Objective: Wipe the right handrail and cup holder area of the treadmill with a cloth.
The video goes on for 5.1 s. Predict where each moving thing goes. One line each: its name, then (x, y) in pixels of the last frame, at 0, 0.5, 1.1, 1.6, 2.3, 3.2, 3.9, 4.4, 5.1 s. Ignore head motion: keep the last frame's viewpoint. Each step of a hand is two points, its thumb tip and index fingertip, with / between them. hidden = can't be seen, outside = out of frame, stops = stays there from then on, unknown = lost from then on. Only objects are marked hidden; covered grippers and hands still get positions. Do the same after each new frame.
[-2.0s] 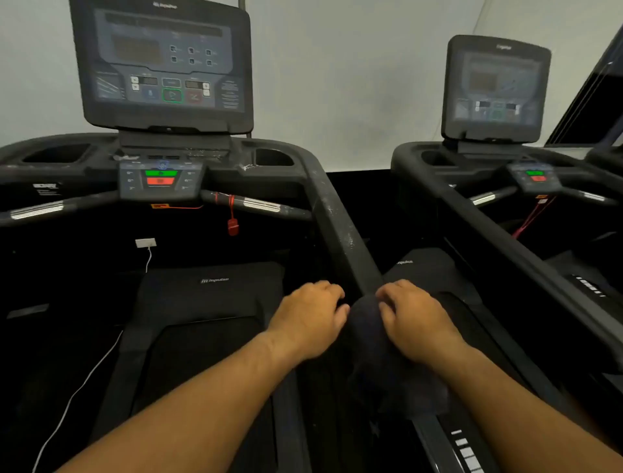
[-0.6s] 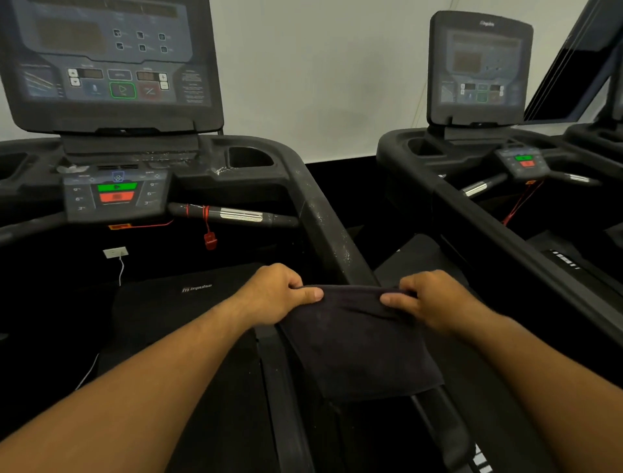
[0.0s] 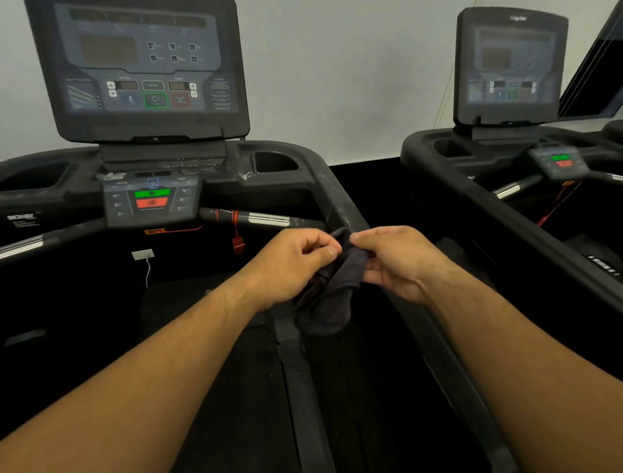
dark gray cleaning cloth: (334, 285) (328, 277) (343, 297) (399, 297) (379, 280) (364, 254) (363, 238) (344, 215) (345, 214)
left hand: (337, 247)/(345, 254) (323, 251)/(333, 249) (319, 259)/(333, 252) (371, 264)/(378, 266) (327, 258)/(329, 257) (332, 241)/(331, 223) (350, 258)/(361, 242) (319, 226)/(325, 221) (277, 230)/(277, 211)
right hand: (349, 238)/(346, 241) (357, 234)/(341, 241) (375, 270)/(377, 257) (410, 267)/(411, 249) (374, 293)/(384, 259) (359, 265)/(373, 237) (358, 253)/(368, 229) (340, 223)/(350, 203) (334, 222)/(350, 200)

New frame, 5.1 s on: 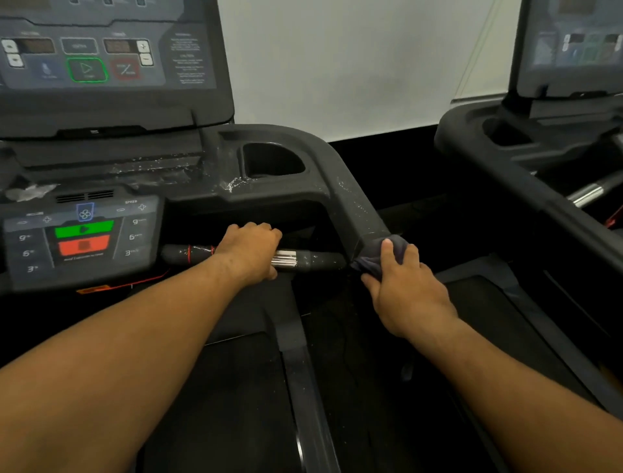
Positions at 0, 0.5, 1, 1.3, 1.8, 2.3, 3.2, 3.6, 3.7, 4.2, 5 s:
dark gray cleaning cloth: (380, 257) (377, 270) (359, 220) (369, 245) (349, 207) (342, 198) (292, 251) (294, 246) (297, 256) (310, 260) (367, 230)
left hand: (277, 272)/(276, 242) (279, 272)/(274, 254) (278, 269)/(273, 253) (280, 269)/(275, 251) (278, 268)/(275, 251) (278, 267)/(275, 250) (267, 267)/(265, 250) (269, 266)/(264, 250) (269, 266)/(264, 250) (269, 267)/(265, 252) (262, 257)/(266, 253)
right hand: (364, 271)/(387, 233) (374, 289)/(388, 245) (349, 228)/(369, 200) (365, 261)/(379, 225) (347, 228)/(359, 194) (338, 208)/(351, 184) (289, 239)/(296, 255) (294, 264)/(305, 250) (308, 281)/(313, 242) (323, 276)/(325, 246) (370, 239)/(375, 217)

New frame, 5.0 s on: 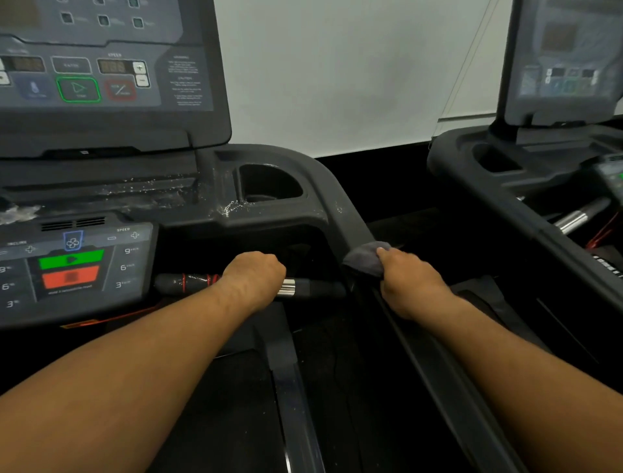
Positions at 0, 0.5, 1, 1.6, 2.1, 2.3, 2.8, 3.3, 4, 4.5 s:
dark gray cleaning cloth: (368, 259) (347, 229) (362, 274) (355, 281) (364, 296) (364, 258) (383, 263) (394, 262) (339, 214) (318, 186)
left hand: (260, 286)/(264, 281) (262, 286)/(266, 278) (264, 290)/(268, 279) (263, 291)/(264, 280) (264, 292)/(263, 279) (264, 293)/(261, 279) (264, 292)/(261, 277) (266, 291)/(263, 277) (293, 224)/(279, 215) (292, 215)/(279, 195)
right hand: (371, 270)/(376, 246) (348, 232)/(358, 211) (356, 283)/(355, 257) (348, 280)/(350, 263) (355, 306)/(351, 264) (362, 261)/(386, 255) (376, 263)/(385, 272) (392, 256)/(392, 262) (329, 219)/(348, 197) (314, 193)/(316, 171)

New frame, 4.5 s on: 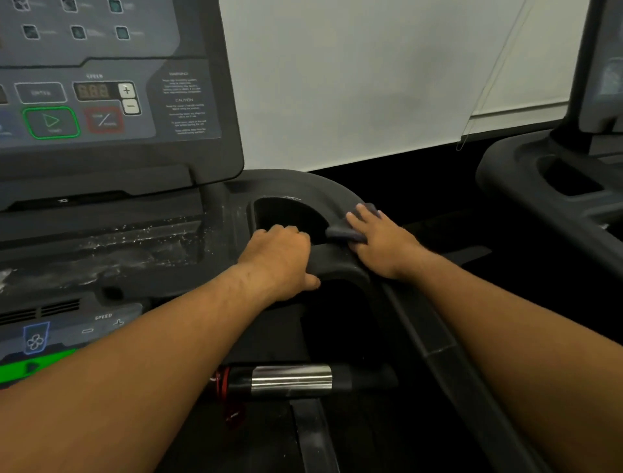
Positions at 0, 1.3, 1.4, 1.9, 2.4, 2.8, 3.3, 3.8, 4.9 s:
dark gray cleaning cloth: (350, 228) (350, 264) (346, 256) (391, 287) (352, 233) (334, 251) (283, 258) (254, 260) (244, 263)
left hand: (322, 277)/(304, 246) (315, 276)/(303, 256) (316, 276)/(304, 255) (316, 279)/(304, 256) (316, 276)/(302, 253) (258, 285)/(247, 213) (225, 293)/(209, 212) (209, 300)/(193, 213) (205, 291)/(188, 206)
right hand: (347, 239)/(347, 208) (335, 274)/(339, 227) (329, 271)/(335, 227) (372, 291)/(384, 242) (345, 238)/(347, 206) (324, 258)/(321, 221) (249, 276)/(247, 234) (222, 266)/(225, 234) (242, 292)/(245, 273)

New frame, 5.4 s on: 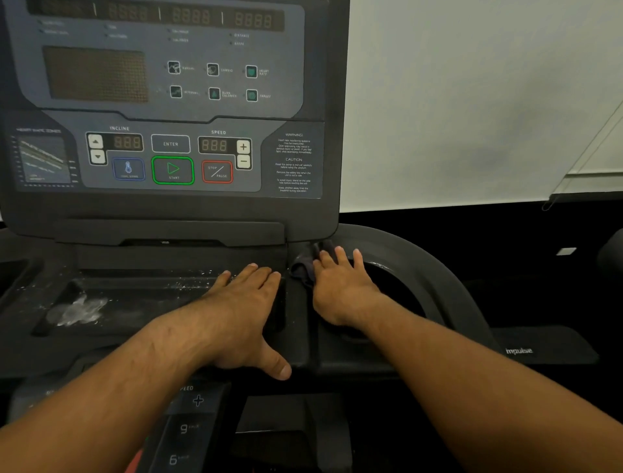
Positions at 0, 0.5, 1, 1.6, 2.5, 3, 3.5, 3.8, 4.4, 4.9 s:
dark gray cleaning cloth: (311, 265) (313, 277) (403, 352) (367, 266) (381, 279) (348, 313) (348, 309) (353, 312) (349, 307) (348, 299)
left hand: (291, 370)/(281, 264) (296, 385)/(286, 275) (326, 385)/(314, 279) (332, 363)/(313, 264) (350, 360)/(338, 277) stops
right hand: (317, 282)/(316, 253) (319, 304)/(312, 271) (420, 402)/(408, 383) (370, 271)/(363, 244) (383, 272)/(376, 260) (355, 323)/(354, 312) (356, 310)/(361, 312) (378, 324)/(378, 320) (348, 304)/(350, 311) (341, 280)/(332, 282)

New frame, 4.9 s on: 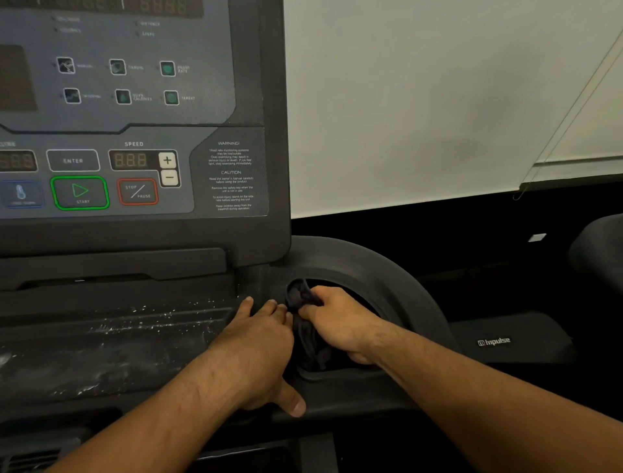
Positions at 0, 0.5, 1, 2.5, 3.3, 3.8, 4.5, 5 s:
dark gray cleaning cloth: (308, 326) (310, 333) (321, 339) (314, 340) (308, 343) (310, 342) (313, 341) (323, 339)
right hand: (299, 304)/(289, 308) (320, 329)/(316, 325) (342, 337)/(337, 328) (334, 334)/(324, 327) (316, 362)/(309, 372) (316, 320)/(316, 321) (312, 368)/(308, 377) (349, 359)/(353, 358)

